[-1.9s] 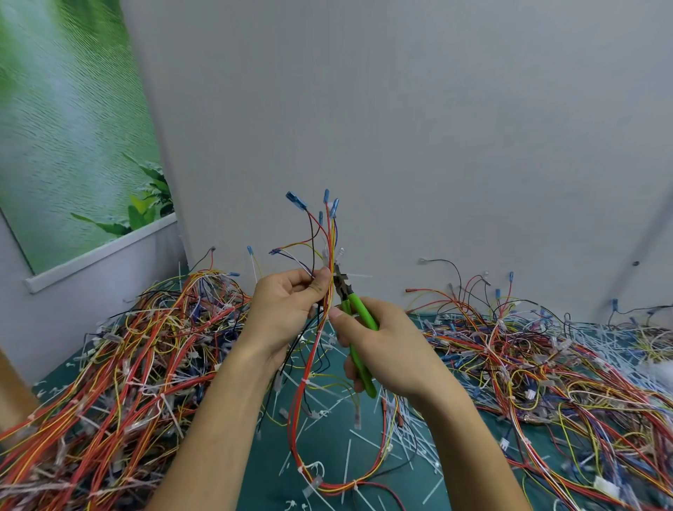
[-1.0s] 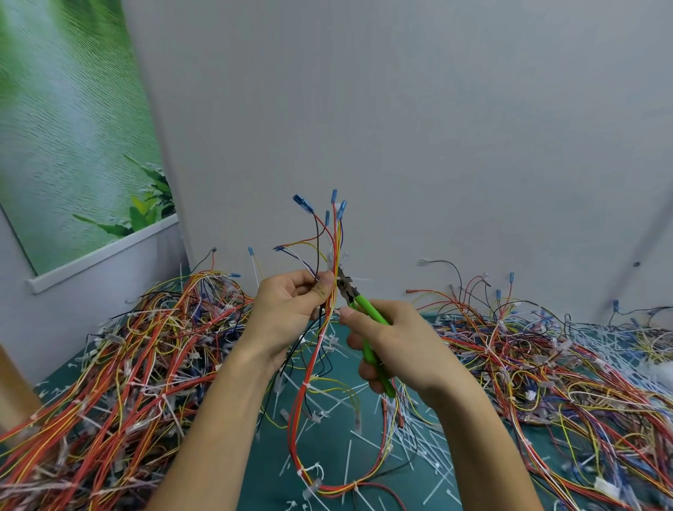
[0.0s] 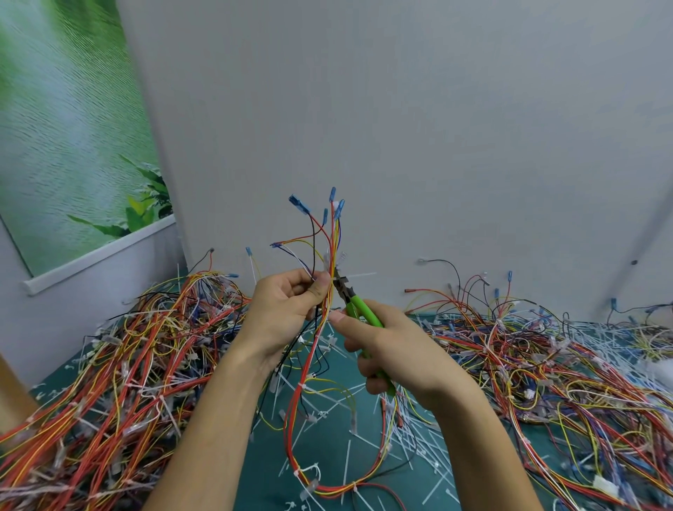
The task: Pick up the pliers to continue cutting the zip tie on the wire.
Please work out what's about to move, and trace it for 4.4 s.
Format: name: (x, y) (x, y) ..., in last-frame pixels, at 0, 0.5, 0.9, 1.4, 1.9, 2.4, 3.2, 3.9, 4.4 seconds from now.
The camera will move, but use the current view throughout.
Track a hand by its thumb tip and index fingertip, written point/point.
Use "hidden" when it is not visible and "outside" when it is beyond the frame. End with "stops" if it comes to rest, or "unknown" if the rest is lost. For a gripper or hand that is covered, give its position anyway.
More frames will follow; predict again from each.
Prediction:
left hand: (328, 276)/(332, 281) (325, 272)/(328, 273) (325, 270)/(332, 271) (326, 269)/(334, 271) (326, 270)/(332, 272) (325, 272)/(331, 270) (327, 273)/(330, 273) (327, 264)/(331, 270) (320, 260)/(326, 268)
right hand: (327, 312)/(342, 327) (329, 310)/(341, 328) (324, 315)/(324, 319) (327, 311)/(334, 325) (334, 314)/(344, 330) (329, 323)/(328, 329) (332, 319)/(339, 331) (324, 317)/(332, 324) (325, 313)/(334, 324)

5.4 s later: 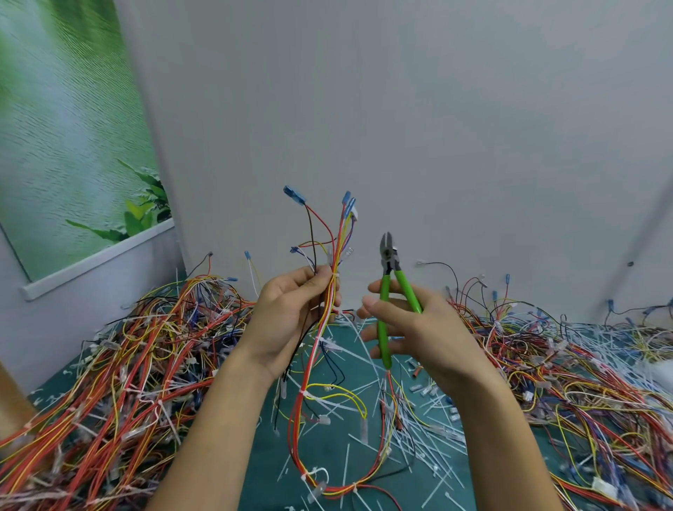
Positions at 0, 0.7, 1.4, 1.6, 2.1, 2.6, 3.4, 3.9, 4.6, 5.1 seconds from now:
green-handled cutting pliers: (393, 284) (380, 277) (386, 276) (388, 273) (399, 273) (419, 269) (338, 310) (346, 304) stops
red and yellow wire harness: (320, 332) (324, 333) (331, 333) (329, 332) (326, 331) (342, 327) (305, 320) (320, 318) (326, 324) (326, 325)
left hand: (329, 268)/(341, 280) (357, 291)/(344, 293) (359, 298)/(347, 278) (357, 295)/(345, 281) (345, 291)/(331, 280) (342, 284)/(319, 278) (296, 255)/(273, 263) (304, 256)/(284, 267) (315, 261)/(304, 266) (319, 262)/(314, 265)
right hand: (363, 299)/(368, 291) (349, 303)/(355, 288) (355, 300)/(361, 286) (354, 300)/(360, 284) (365, 301)/(371, 283) (382, 291)/(389, 275) (333, 342)/(321, 332) (329, 325)/(322, 322) (325, 314)/(336, 338) (328, 315)/(334, 340)

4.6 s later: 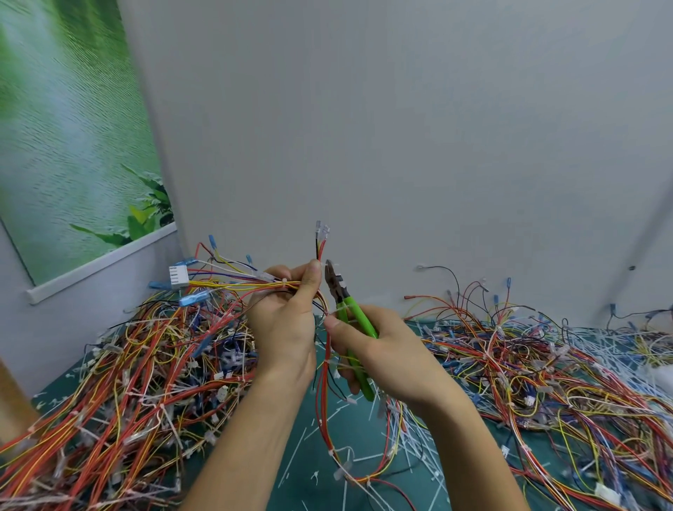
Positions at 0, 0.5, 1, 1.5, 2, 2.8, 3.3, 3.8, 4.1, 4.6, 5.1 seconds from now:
green-handled cutting pliers: (351, 309) (352, 309) (355, 308) (361, 309) (357, 309) (357, 307) (381, 293) (404, 277) (412, 275) (424, 275) (413, 283)
red and yellow wire harness: (327, 329) (327, 329) (332, 329) (337, 331) (334, 333) (332, 329) (346, 329) (376, 333) (377, 331) (382, 333) (374, 330)
left hand: (316, 266)/(305, 270) (321, 267)/(315, 270) (331, 270)/(321, 275) (334, 271)/(323, 276) (337, 270)/(324, 275) (328, 270)/(317, 275) (331, 270)/(320, 273) (373, 316)/(357, 276) (372, 310)/(357, 278) (376, 312)/(363, 291) (362, 304)/(352, 291)
right hand: (327, 319)/(337, 342) (330, 319)/(336, 344) (334, 323)/(342, 351) (340, 315)/(347, 343) (331, 323)/(343, 350) (335, 311)/(348, 339) (365, 298)/(362, 320) (379, 285)/(372, 293) (382, 286)/(379, 283) (387, 287)/(395, 270) (379, 288)/(384, 287)

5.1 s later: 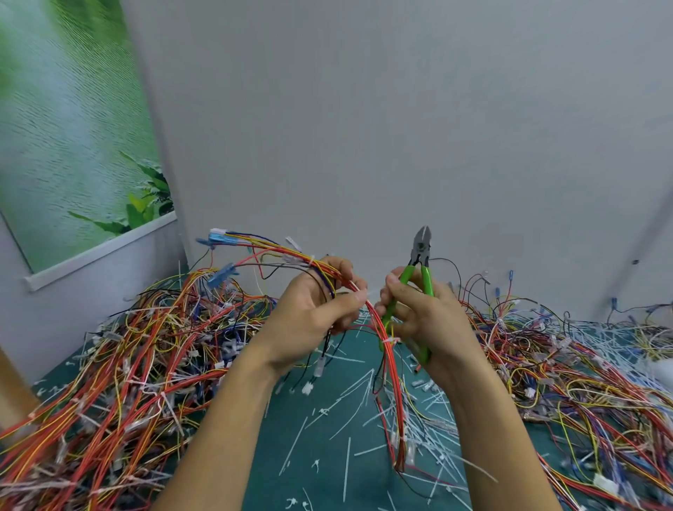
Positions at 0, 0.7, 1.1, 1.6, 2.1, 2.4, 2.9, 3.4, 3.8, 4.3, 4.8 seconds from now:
green-handled cutting pliers: (417, 274) (437, 266) (440, 265) (457, 262) (464, 262) (470, 259) (400, 325) (396, 323) (393, 320) (389, 321) (384, 323)
red and yellow wire harness: (377, 320) (397, 315) (374, 316) (368, 316) (368, 315) (361, 312) (360, 314) (361, 317) (358, 315) (356, 316) (352, 319)
left hand: (366, 294)/(356, 281) (383, 291)/(373, 276) (362, 289)/(354, 266) (366, 294)/(363, 268) (365, 293)/(364, 280) (356, 289)/(356, 262) (345, 286)/(340, 261) (350, 293)/(347, 264) (348, 294)/(343, 260) (351, 300)/(343, 257) (351, 303)/(346, 260)
right hand: (383, 279)/(387, 277) (391, 272)/(402, 263) (395, 273)/(407, 264) (410, 271)/(422, 259) (417, 271)/(429, 260) (422, 270)/(435, 260) (388, 337)/(382, 344) (383, 335)/(385, 349) (376, 333)/(393, 348) (375, 330)/(390, 347) (368, 330)/(382, 345)

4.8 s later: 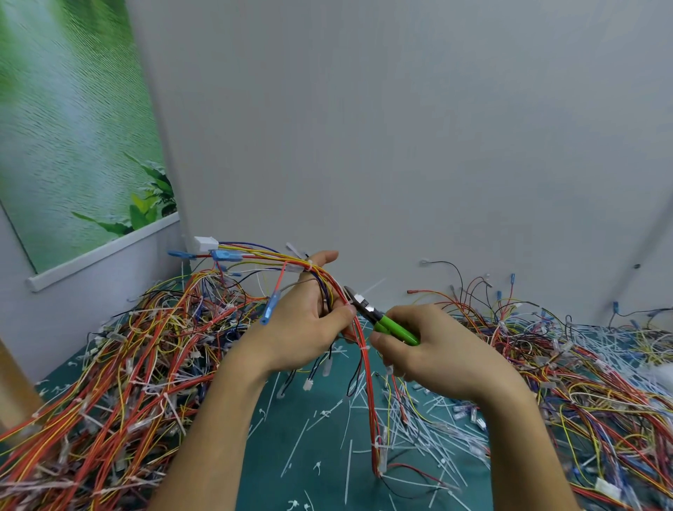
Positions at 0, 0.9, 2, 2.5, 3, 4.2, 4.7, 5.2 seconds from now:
red and yellow wire harness: (355, 321) (347, 319) (354, 307) (351, 313) stops
left hand: (355, 305)/(349, 262) (347, 305)/(340, 257) (340, 275)/(344, 261) (339, 284)/(343, 265) stops
right hand: (371, 333)/(385, 348) (354, 327)/(376, 349) (360, 314)/(376, 339) (358, 322)/(375, 344) (354, 320)/(374, 342) (355, 323)/(369, 347) stops

